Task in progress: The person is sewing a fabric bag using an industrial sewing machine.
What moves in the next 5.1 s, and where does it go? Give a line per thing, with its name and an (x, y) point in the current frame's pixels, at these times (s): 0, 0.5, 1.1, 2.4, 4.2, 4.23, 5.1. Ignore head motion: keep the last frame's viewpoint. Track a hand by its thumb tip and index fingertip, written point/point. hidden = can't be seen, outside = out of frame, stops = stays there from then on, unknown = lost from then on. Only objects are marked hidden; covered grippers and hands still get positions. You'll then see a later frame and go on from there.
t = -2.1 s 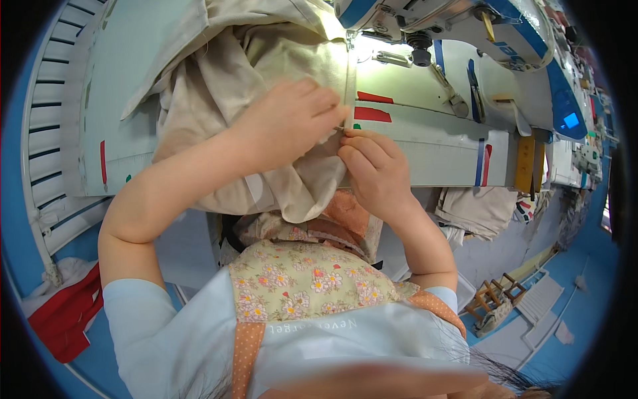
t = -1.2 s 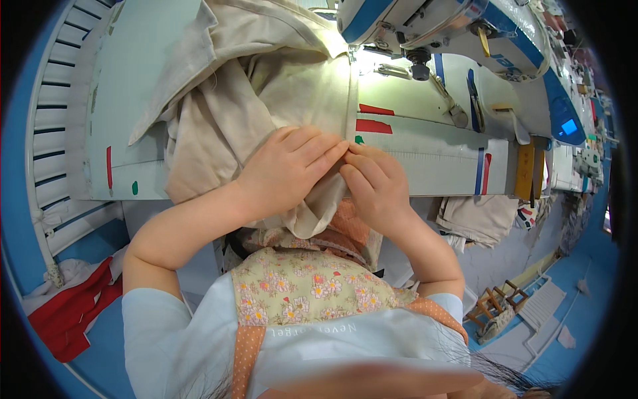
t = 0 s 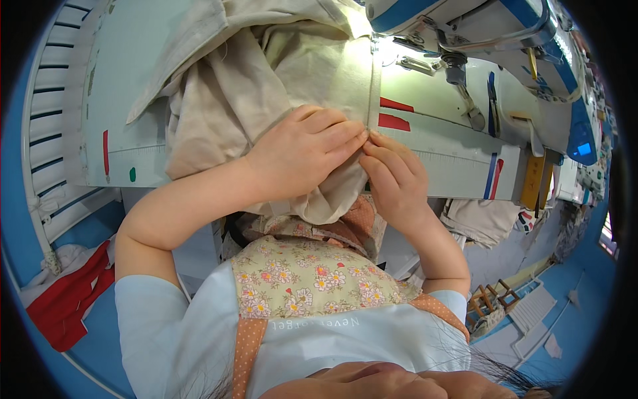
beige fabric piece: (274, 90) (271, 82) (272, 66) (273, 58) (255, 42) (256, 41) (263, 98)
left hand: (333, 158)/(359, 139) (339, 142)/(365, 123) (334, 125)/(361, 105) (336, 114)/(367, 99) (250, 135)/(255, 126) (249, 134)/(254, 124) (111, 29)/(112, 20)
right hand: (367, 172)/(365, 157) (372, 156)/(371, 141) (371, 143)/(369, 128) (368, 148)/(371, 137) (281, 17)/(296, 10) (275, 15)/(288, 12) (313, 216)/(314, 211)

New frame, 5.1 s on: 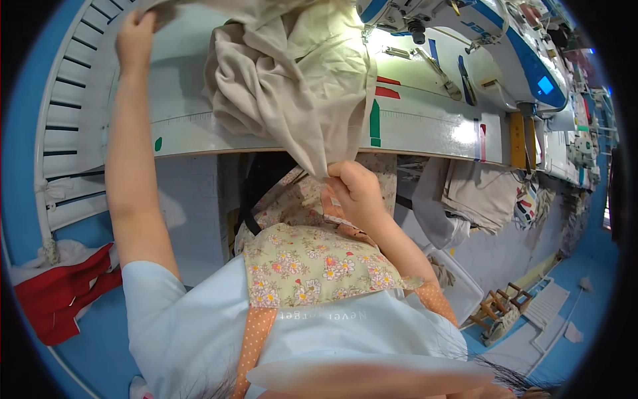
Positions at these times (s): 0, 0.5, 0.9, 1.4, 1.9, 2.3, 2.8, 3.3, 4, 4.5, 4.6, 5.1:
beige fabric piece: (291, 75) (294, 82) (294, 75) (286, 98) (280, 100) (281, 100) (292, 108) (292, 111) (289, 111) (290, 105) (289, 103) (287, 91)
left hand: (170, 11)/(169, 6) (260, 101)/(265, 75) (327, 182)/(344, 156) (317, 183)/(324, 161) (315, 186)/(319, 155) (323, 187)/(320, 164) (340, 193)/(347, 182) (320, 193)/(322, 170) (328, 197)/(334, 191) (332, 209)/(337, 204) (334, 209)/(337, 205) (355, 110)/(367, 103)
right hand: (327, 180)/(330, 173) (347, 192)/(350, 186) (327, 205)/(321, 197) (313, 226)/(312, 218) (348, 170)/(336, 163) (339, 147)/(332, 142) (358, 187)/(354, 176) (353, 174)/(346, 166) (347, 177)/(342, 170) (350, 194)/(349, 183) (347, 195)/(349, 181) (358, 195)/(358, 187)

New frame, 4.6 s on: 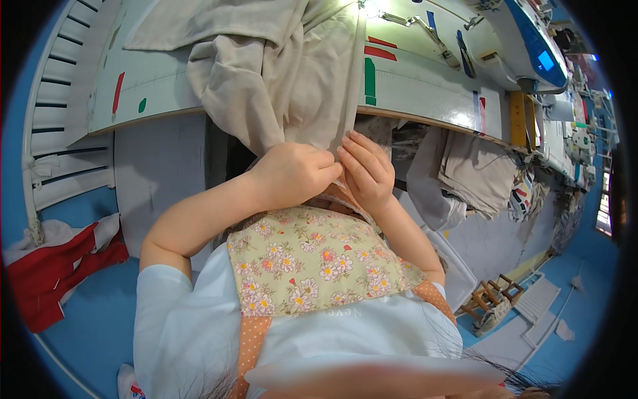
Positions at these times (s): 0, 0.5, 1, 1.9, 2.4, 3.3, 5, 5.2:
beige fabric piece: (274, 65) (271, 50) (266, 55) (280, 47) (280, 36) (278, 24) outside outside
left hand: (324, 177)/(327, 172) (345, 70)/(357, 63) (323, 96)/(346, 84) (327, 102)/(355, 91) (324, 88)/(355, 77) (332, 84)/(361, 79) (327, 33)/(349, 13) (321, 15)/outside
right hand: (339, 162)/(340, 146) (351, 160)/(351, 150) (348, 164)/(349, 155) (355, 170)/(353, 159) (361, 159)/(355, 144) (364, 115)/(363, 104) (364, 42)/(358, 33) (364, 42)/(358, 33)

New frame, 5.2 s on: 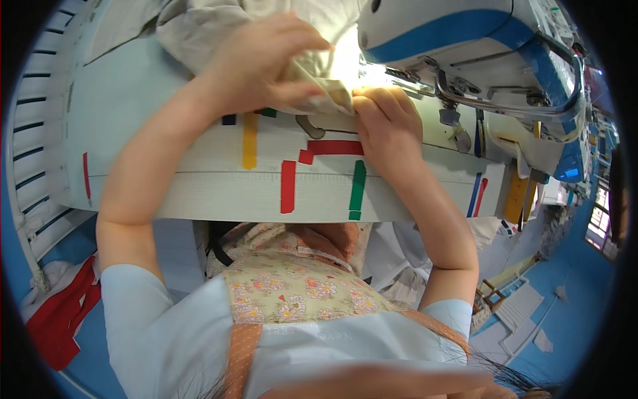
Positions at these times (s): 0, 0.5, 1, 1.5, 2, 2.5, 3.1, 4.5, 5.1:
beige fabric piece: (214, 30) (220, 41) (183, 71) (212, 151) (243, 148) (221, 120) (217, 133) (240, 129) (242, 117)
left hand: (306, 82)/(322, 52) (191, 93)/(191, 92) (231, 171)/(236, 166) (268, 277)/(281, 285) (285, 83)/(276, 70) (320, 119)/(341, 107) (325, 133)/(345, 121) (310, 188)/(342, 176) (315, 185)/(347, 173)
right hand: (360, 115)/(353, 105) (332, 120)/(340, 94) (260, 97)/(263, 83) (304, 241)/(298, 244) (320, 227)/(320, 227) (315, 243)/(316, 239) (316, 250)/(316, 243) (318, 254)/(324, 247) (328, 247)/(327, 241)

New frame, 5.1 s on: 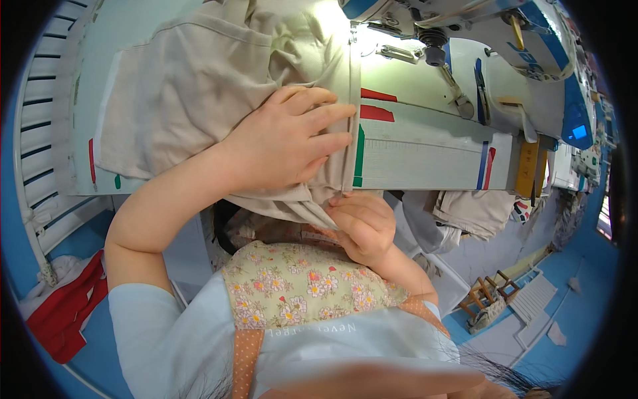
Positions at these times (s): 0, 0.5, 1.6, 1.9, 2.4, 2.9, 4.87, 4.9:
beige fabric piece: (239, 90) (233, 74) (227, 62) (221, 52) (215, 38) (199, 44) (151, 104) (154, 109)
left hand: (315, 154)/(346, 139) (316, 126)/(348, 111) (306, 135)/(346, 93) (311, 110)/(350, 73) (311, 85)/(347, 47) (330, 73)/(356, 43) (233, 189)/(242, 182) (250, 207)/(256, 201)
right hand: (331, 221)/(329, 212) (334, 199)/(333, 186) (343, 146)/(337, 132) (345, 121)/(343, 112) (347, 91)/(345, 84) (347, 83)/(342, 70) (205, 84)/(219, 69) (210, 91)/(227, 72)

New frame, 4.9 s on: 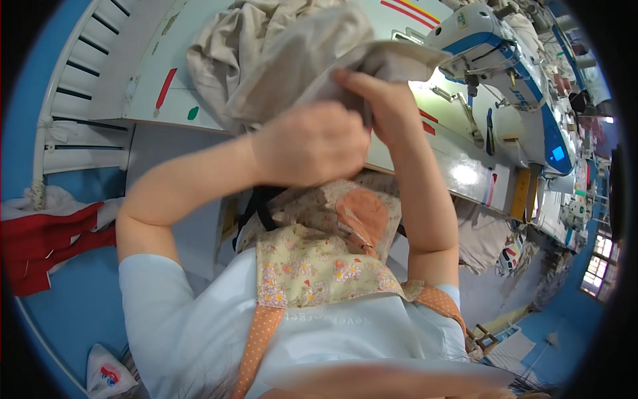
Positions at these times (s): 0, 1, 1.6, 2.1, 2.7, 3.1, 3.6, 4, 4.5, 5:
beige fabric piece: (294, 60) (347, 104) (359, 105) (348, 117) (349, 113) (357, 119) (357, 121) (355, 122) (360, 120) (361, 119)
left hand: (339, 160)/(349, 155) (331, 174)/(350, 165) (350, 140)/(360, 124) (363, 74)/(387, 68) (379, 72)/(382, 73) (369, 101)/(395, 95) (364, 103)/(391, 98) (363, 106)/(392, 98) (377, 102)/(403, 95) (381, 93)/(406, 88)
right hand: (350, 67)/(345, 64) (477, 180)/(484, 176) (389, 124)/(385, 107) (386, 127)/(384, 114) (384, 126)/(390, 112) (399, 114)/(403, 108) (413, 113)/(408, 97) (412, 118)/(399, 100) (425, 118)/(410, 99) (423, 111)/(413, 94)

